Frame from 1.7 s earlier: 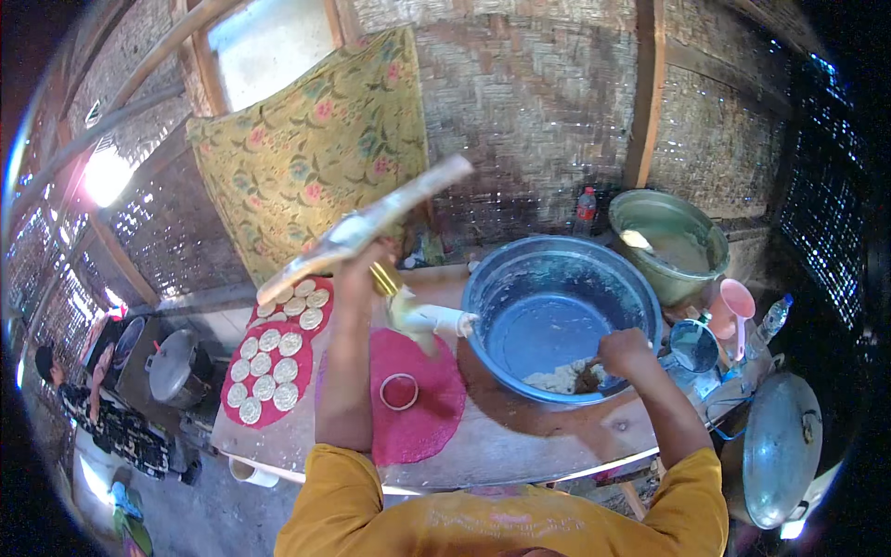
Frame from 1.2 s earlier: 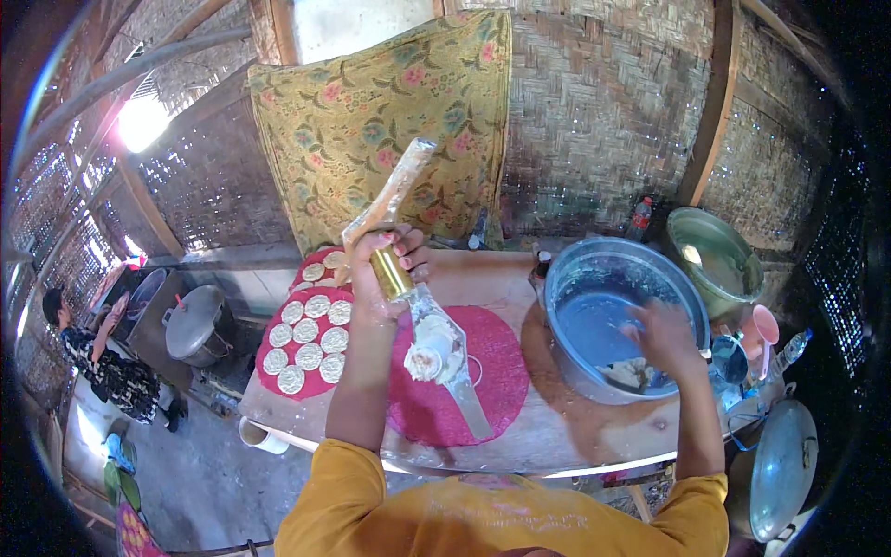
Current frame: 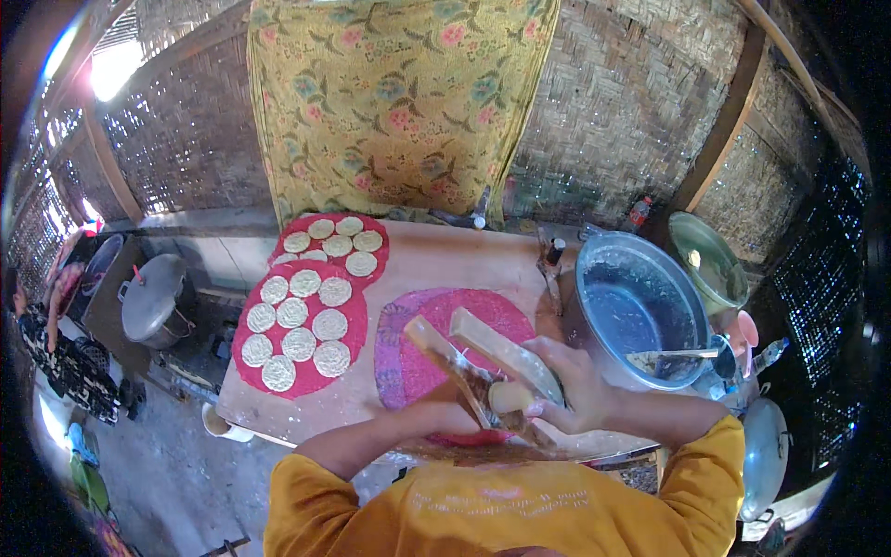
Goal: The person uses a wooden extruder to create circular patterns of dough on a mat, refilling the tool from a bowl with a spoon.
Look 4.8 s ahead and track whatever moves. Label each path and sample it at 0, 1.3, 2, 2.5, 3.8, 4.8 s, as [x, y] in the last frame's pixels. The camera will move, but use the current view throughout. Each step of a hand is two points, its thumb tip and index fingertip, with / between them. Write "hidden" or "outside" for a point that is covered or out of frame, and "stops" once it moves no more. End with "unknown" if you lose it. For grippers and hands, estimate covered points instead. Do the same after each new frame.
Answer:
wooden extruder handle with brass barrel: [471, 386] [535, 362] [455, 374] [429, 387] [426, 382] [294, 431]
wooden extruder plunger: [515, 365] [605, 353] [502, 333] [450, 354] [452, 364] [311, 417]
white ring mold: hidden [429, 406] [426, 406] [426, 406] [426, 406] [429, 366]
left hand: [513, 427]/[524, 396] [400, 415]/[414, 406] [380, 257]/[430, 239] [340, 314]/[375, 305] [349, 317]/[375, 316] [206, 396]/[282, 406]
right hand: [521, 416]/[525, 348] [605, 356]/[540, 364] [546, 336]/[495, 393] [484, 361]/[472, 393] [488, 384]/[503, 405] [445, 354]/[449, 356]

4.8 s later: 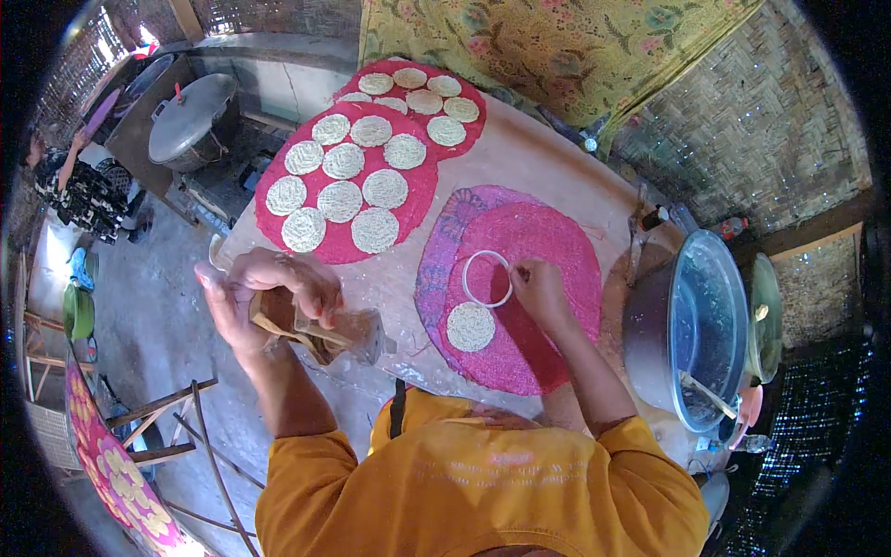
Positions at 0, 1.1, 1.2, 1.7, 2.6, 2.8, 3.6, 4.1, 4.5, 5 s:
wooden extruder handle with brass barrel: [309, 343] [487, 257] [488, 251] [500, 269] [448, 235] [360, 260] [327, 306] [325, 309] stops
wooden extruder plunger: [341, 329] [515, 235] [515, 231] [526, 258] [480, 232] [389, 258] [355, 294] [354, 296] stops
left hand: [192, 267]/[302, 299] [418, 151]/[446, 161] [422, 146]/[448, 158] [440, 176]/[462, 188] [348, 112]/[379, 148] [232, 128]/[295, 204] [234, 215]/[299, 261] [223, 227]/[287, 275] [216, 231]/[286, 272] [215, 237]/[279, 279]
right hand: [510, 274]/[513, 277] [545, 250]/[531, 295] [545, 249]/[539, 291] [554, 279]/[558, 319] [543, 267]/[532, 254] [493, 303]/[521, 257] [481, 299]/[503, 251] [482, 301]/[497, 254] [476, 297]/[484, 254] [476, 301]/[477, 265]

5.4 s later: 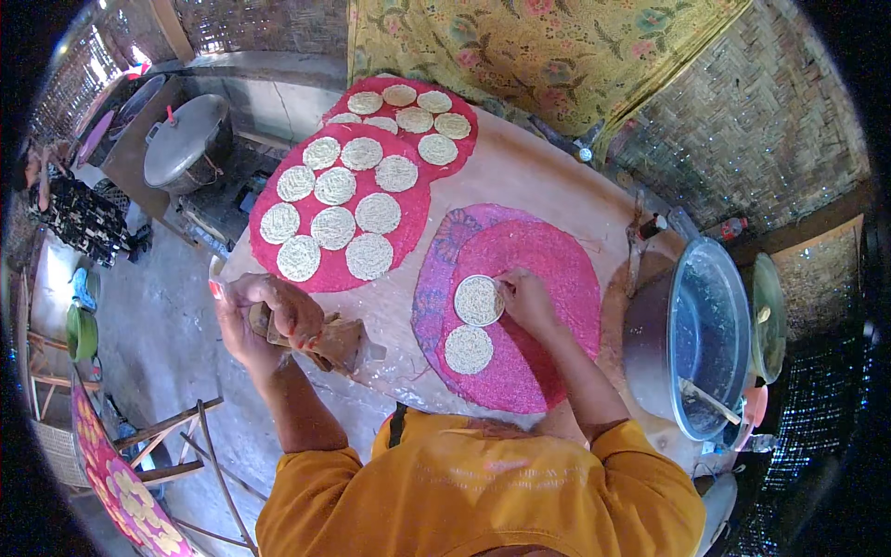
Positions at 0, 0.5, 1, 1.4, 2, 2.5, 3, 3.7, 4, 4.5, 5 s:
wooden extruder handle with brass barrel: [315, 354] [318, 348] [479, 245] [500, 246] [517, 259] [551, 239] [571, 258] [513, 316] [529, 357] [581, 348] [593, 251]
wooden extruder plunger: [343, 340] [347, 337] [514, 232] [521, 230] [540, 246] [569, 227] [595, 247] [543, 305] [560, 370] [616, 382] [640, 271]
white ring mold: [479, 301] [502, 261] stops
left hand: [205, 285]/[269, 321] [201, 283]/[266, 312] [361, 113]/[420, 144] [417, 151]/[444, 168] [460, 161]/[479, 177] [501, 217]/[504, 226] [451, 272]/[463, 261] [537, 332]/[541, 298] [549, 410]/[549, 410] [561, 384]/[571, 377] [583, 278]/[601, 246]
right hand: [500, 284]/[499, 281] [520, 245]/[524, 246] [550, 238]/[524, 270] [540, 228]/[546, 271] [562, 253]/[570, 280] [594, 238]/[572, 275] [615, 276]/[596, 277] [596, 324]/[590, 303] [597, 317]/[579, 301] [685, 321]/[710, 276] [710, 326]/[693, 303]

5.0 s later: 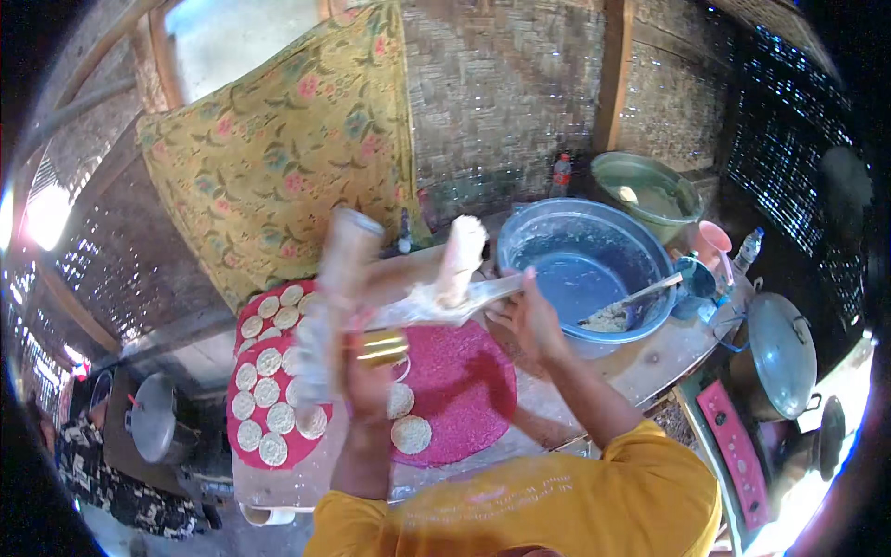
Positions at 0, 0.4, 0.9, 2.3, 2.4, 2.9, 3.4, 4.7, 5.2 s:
wooden extruder handle with brass barrel: [345, 327] [398, 351] [351, 284] [341, 287] [358, 290] [321, 302] [334, 295] [240, 306] [280, 293]
wooden extruder plunger: [445, 295] [447, 388] [401, 347] [266, 322] [264, 308] [255, 364] [386, 403] [353, 269] [371, 258]
long wooden dough spoon: [635, 297] [629, 302] [611, 247] [434, 309] [428, 295] [399, 295] [387, 350] [415, 307] [399, 323]
left hand: [351, 344]/[351, 320] [433, 365]/[420, 337] [401, 284]/[393, 272] [344, 287]/[322, 273] [357, 289]/[337, 276] [338, 308]/[332, 287] [338, 290]/[344, 299] [243, 277]/[251, 278] [282, 272]/[288, 271]
right hand: [535, 270]/[513, 270] [644, 296]/[647, 292] [676, 265]/[664, 253] [487, 313]/[472, 318] [482, 301]/[470, 300] [508, 278]/[456, 266] [495, 302]/[441, 307] [460, 337]/[448, 318] [442, 357]/[430, 338]

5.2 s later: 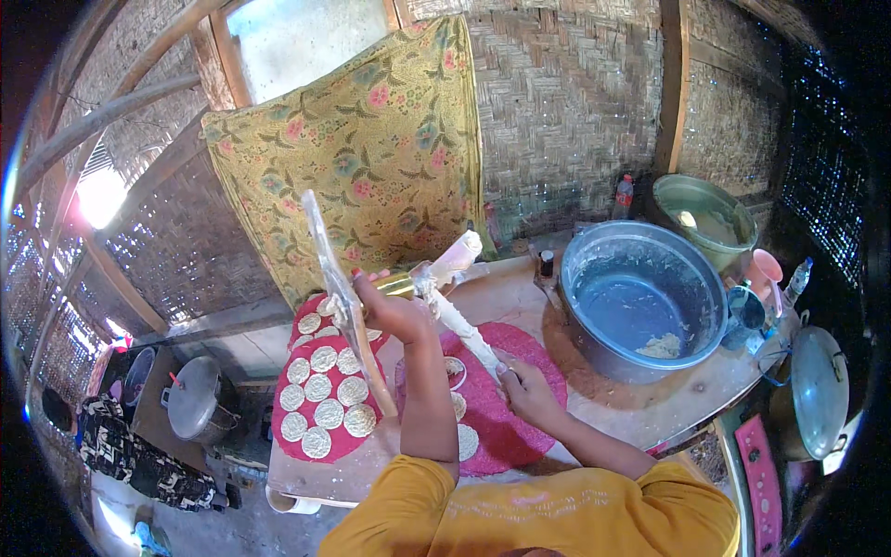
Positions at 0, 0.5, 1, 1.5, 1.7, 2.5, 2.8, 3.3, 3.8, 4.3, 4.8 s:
wooden extruder handle with brass barrel: [351, 295] [433, 282] [431, 294] [428, 298] [362, 283] [425, 380] [455, 401] [424, 339] [442, 359] [433, 356] [388, 361]
wooden extruder plunger: [443, 270] [451, 330] [370, 347] [362, 344] [435, 348] [477, 332] [460, 370] [435, 305] [450, 329] [435, 334] [402, 345]
long wooden dough spoon: [466, 334] [476, 275] [503, 290] [557, 286] [649, 348] [675, 352] stops
left hand: [354, 276]/[360, 276] [448, 268]/[428, 255] [439, 297]/[422, 291] [428, 301]/[413, 289] [384, 286]/[380, 278] [441, 398]/[441, 372] [483, 414]/[484, 390] [333, 289]/[366, 265] [375, 329]/[392, 324] [361, 329]/[378, 324] [304, 327]/[324, 334]
right hand: [500, 370]/[491, 350] [525, 332]/[513, 305] [553, 338]/[545, 321] [601, 335]/[599, 319] [661, 335]/[668, 327] [480, 351]/[483, 302] [467, 397]/[461, 345] [476, 292]/[478, 342] [469, 318]/[489, 348] [454, 324]/[479, 356] [459, 316]/[459, 345]

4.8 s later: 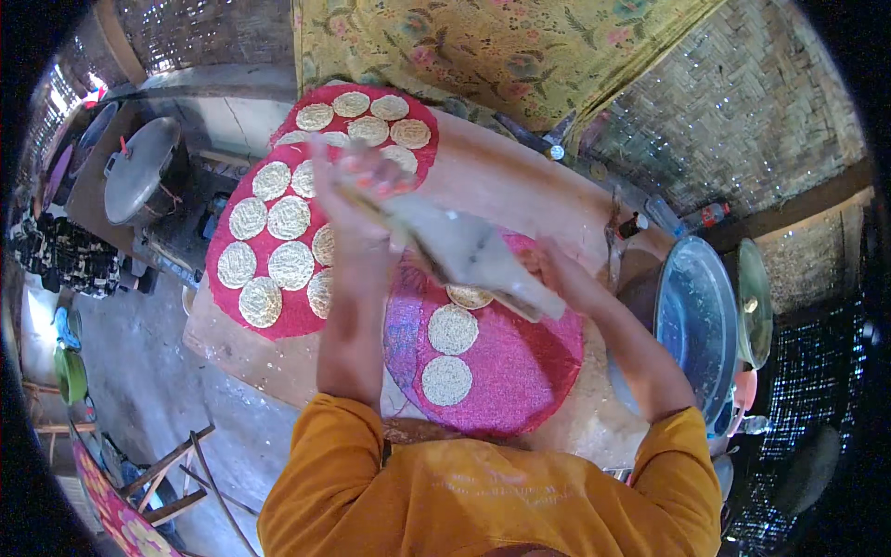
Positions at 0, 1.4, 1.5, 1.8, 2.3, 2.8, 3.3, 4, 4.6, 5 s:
wooden extruder handle with brass barrel: [432, 262] [503, 393] [504, 394] [492, 398] [505, 389] [495, 402] [495, 397] [321, 479] [327, 470] [467, 391]
wooden extruder plunger: [466, 248] [545, 377] [541, 376] [520, 380] [531, 370] [517, 389] [518, 386] [348, 472] [357, 459] [504, 373]
white ring mold: [471, 290] [471, 290] [471, 290] [471, 290] [471, 290] [471, 290] [471, 290] [496, 381] [496, 344] hidden
left hand: [313, 139]/[346, 170] [410, 256]/[469, 299] [414, 260]/[469, 298] [411, 287]/[453, 312] [437, 272]/[467, 302] [426, 293]/[455, 325] [428, 282]/[454, 320] [242, 430]/[307, 456] [199, 401]/[277, 450] [473, 406]/[470, 368]
right hand: [539, 233]/[509, 260] [573, 377]/[533, 407] [572, 376]/[535, 409] [551, 383]/[530, 417] [558, 384]/[560, 417] [546, 399]/[543, 428] [543, 394]/[545, 423] [519, 369]/[522, 374] [517, 341]/[521, 336] [523, 412]/[519, 401]

